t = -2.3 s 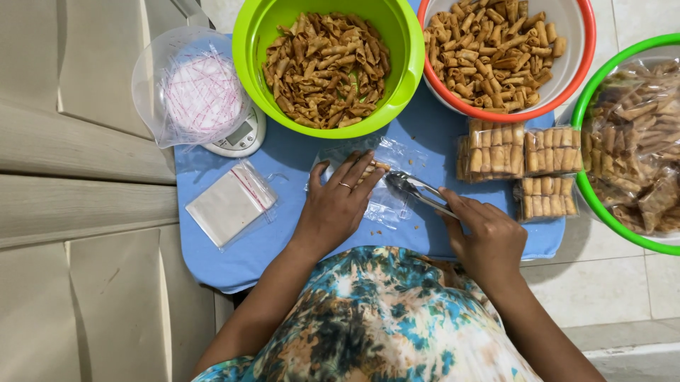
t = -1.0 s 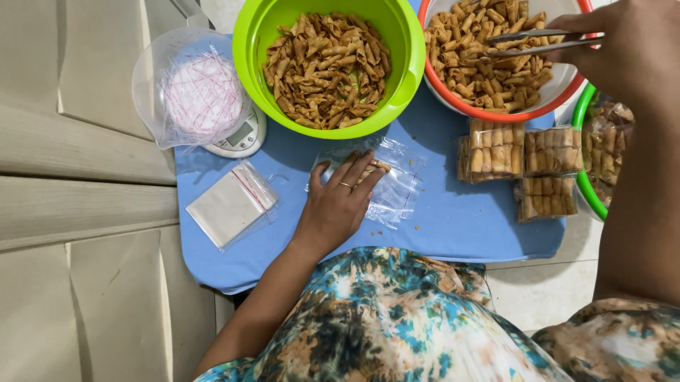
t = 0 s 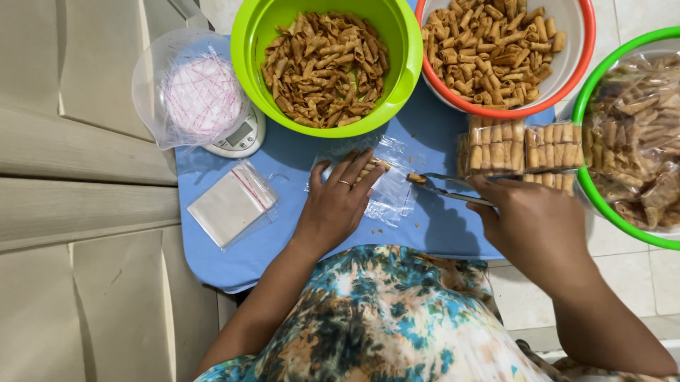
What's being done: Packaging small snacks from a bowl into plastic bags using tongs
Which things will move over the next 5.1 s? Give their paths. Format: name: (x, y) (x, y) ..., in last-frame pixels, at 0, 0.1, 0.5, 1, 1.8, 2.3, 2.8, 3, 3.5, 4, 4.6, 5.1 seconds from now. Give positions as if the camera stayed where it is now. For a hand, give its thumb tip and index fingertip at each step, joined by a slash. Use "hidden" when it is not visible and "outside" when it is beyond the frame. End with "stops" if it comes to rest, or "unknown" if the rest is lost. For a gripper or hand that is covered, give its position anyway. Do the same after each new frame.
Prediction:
metal tongs: (450, 188) (446, 189) (441, 192) (439, 196) (426, 188) (426, 191) (569, 128) (531, 45) (480, 40) (564, 78) (582, 67) (472, 192)
fried snack roll: (416, 178) (412, 179) (405, 181) (396, 180) (381, 172) stops
fried snack roll: hidden hidden hidden hidden hidden hidden hidden hidden hidden (494, 78) (511, 77) (421, 184)
right hand: (477, 206)/(470, 185) (470, 205)/(464, 184) (463, 207)/(456, 186) (467, 212)/(458, 186) (451, 207)/(446, 186) (451, 207)/(447, 189) (565, 135)/(570, 129) (550, 57)/(561, 26) (540, 27)/(504, 7) (570, 94)/(579, 61) (595, 77)/(586, 58) (491, 209)/(492, 181)

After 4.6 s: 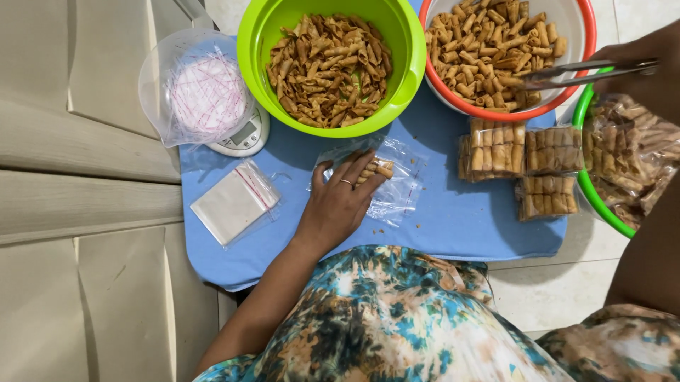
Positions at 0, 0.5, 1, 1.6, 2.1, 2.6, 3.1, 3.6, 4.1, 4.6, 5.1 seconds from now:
metal tongs: (582, 73) (472, 195) (456, 192) (434, 192) (439, 200) (431, 199) (432, 198) (429, 197) (572, 83) (523, 65) (518, 61)
fried snack roll: (512, 82) (422, 187) (406, 184) (395, 185) (393, 187) (387, 188) (389, 185) (386, 183) (381, 175) stops
right hand: (594, 83)/(586, 65) (491, 212)/(492, 184) (472, 208)/(470, 181) (459, 207)/(452, 185) (463, 213)/(455, 192) (454, 212)/(448, 194) (459, 216)/(454, 196) (458, 218)/(451, 199) (575, 101)/(580, 82) (543, 73)/(558, 46) (552, 69)/(547, 42)

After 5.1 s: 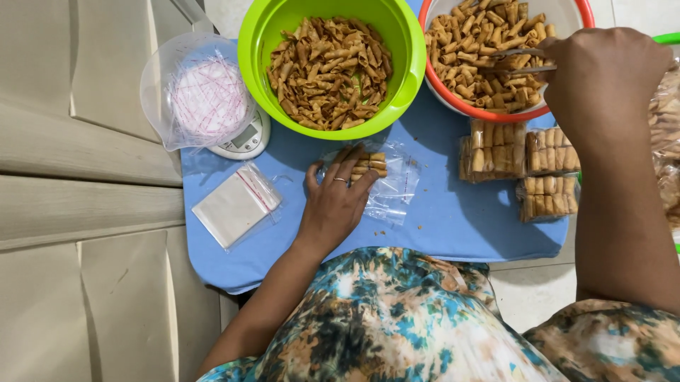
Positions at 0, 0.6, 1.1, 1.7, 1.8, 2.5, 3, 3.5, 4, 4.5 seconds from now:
metal tongs: (518, 62) (479, 179) (439, 183) (428, 191) (430, 191) (429, 195) (432, 196) (431, 194) (585, 64) (556, 63)
fried snack roll: hidden (424, 177) (399, 175) (389, 186) (390, 188) (383, 185) stops
right hand: (552, 70)/(547, 42) (518, 184)/(502, 162) (464, 189)/(453, 175) (459, 204)/(445, 181) (463, 205)/(450, 181) (451, 208)/(444, 190) (456, 209)/(452, 189) (454, 210)/(449, 189) (595, 80)/(594, 58) (587, 67)/(585, 48)

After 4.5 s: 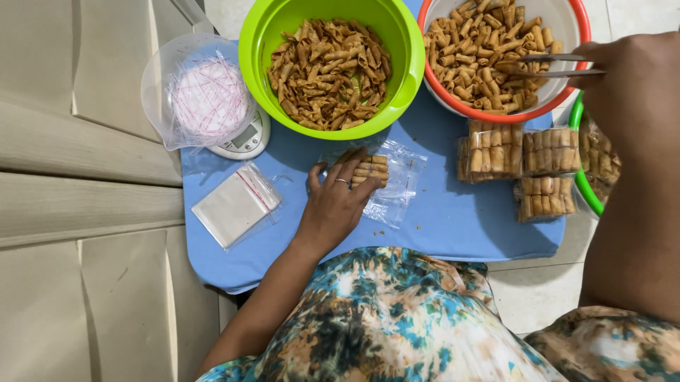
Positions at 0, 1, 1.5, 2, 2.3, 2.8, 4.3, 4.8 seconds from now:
metal tongs: (552, 66) (455, 192) (440, 193) (443, 195) (438, 194) (438, 196) (575, 56) (560, 37)
fried snack roll: (507, 68) (402, 188) (389, 193) (387, 194) (384, 193) (380, 193) hidden hidden
right hand: (582, 70)/(581, 51) (472, 207)/(467, 180) (455, 204)/(447, 180) (459, 207)/(452, 182) (460, 205)/(450, 180) (458, 207)/(449, 182) (575, 71)/(583, 52) (572, 47)/(578, 19)

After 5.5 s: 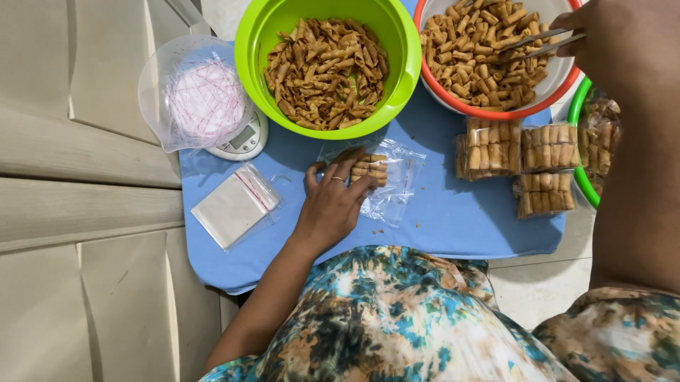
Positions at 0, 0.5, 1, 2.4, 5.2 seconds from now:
metal tongs: (533, 46) (507, 161) (446, 188) (432, 196) (535, 23)
fried snack roll: (487, 58) (446, 168) (399, 191) (380, 190) (378, 188)
right hand: (571, 42)/(566, 23) (544, 171)/(529, 148) (474, 194)/(460, 172) (455, 210)/(449, 187) (575, 13)/(569, 8)

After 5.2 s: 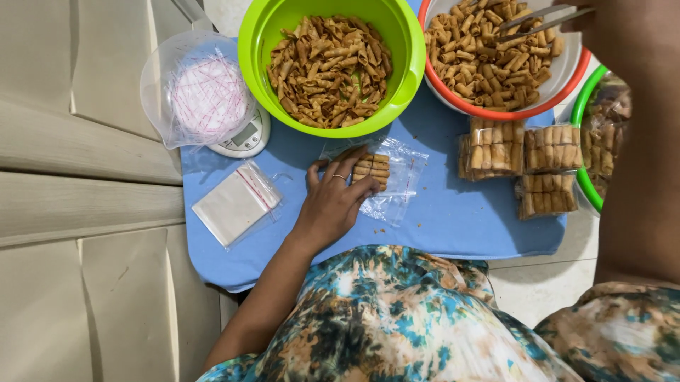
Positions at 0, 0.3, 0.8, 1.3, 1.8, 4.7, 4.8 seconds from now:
metal tongs: (540, 22) (486, 142) (437, 185) (430, 188) (430, 189) (523, 17) (535, 57)
fried snack roll: (491, 39) (432, 153) (397, 191) (387, 194) (388, 193) hidden hidden
fried snack roll: hidden hidden hidden hidden hidden (462, 12) (472, 47)
right hand: (580, 13)/(574, 8) (542, 139)/(526, 128) (472, 182)/(456, 173) (464, 183)/(448, 174) (471, 193)/(450, 175) (555, 18)/(564, 1) (546, 63)/(548, 39)

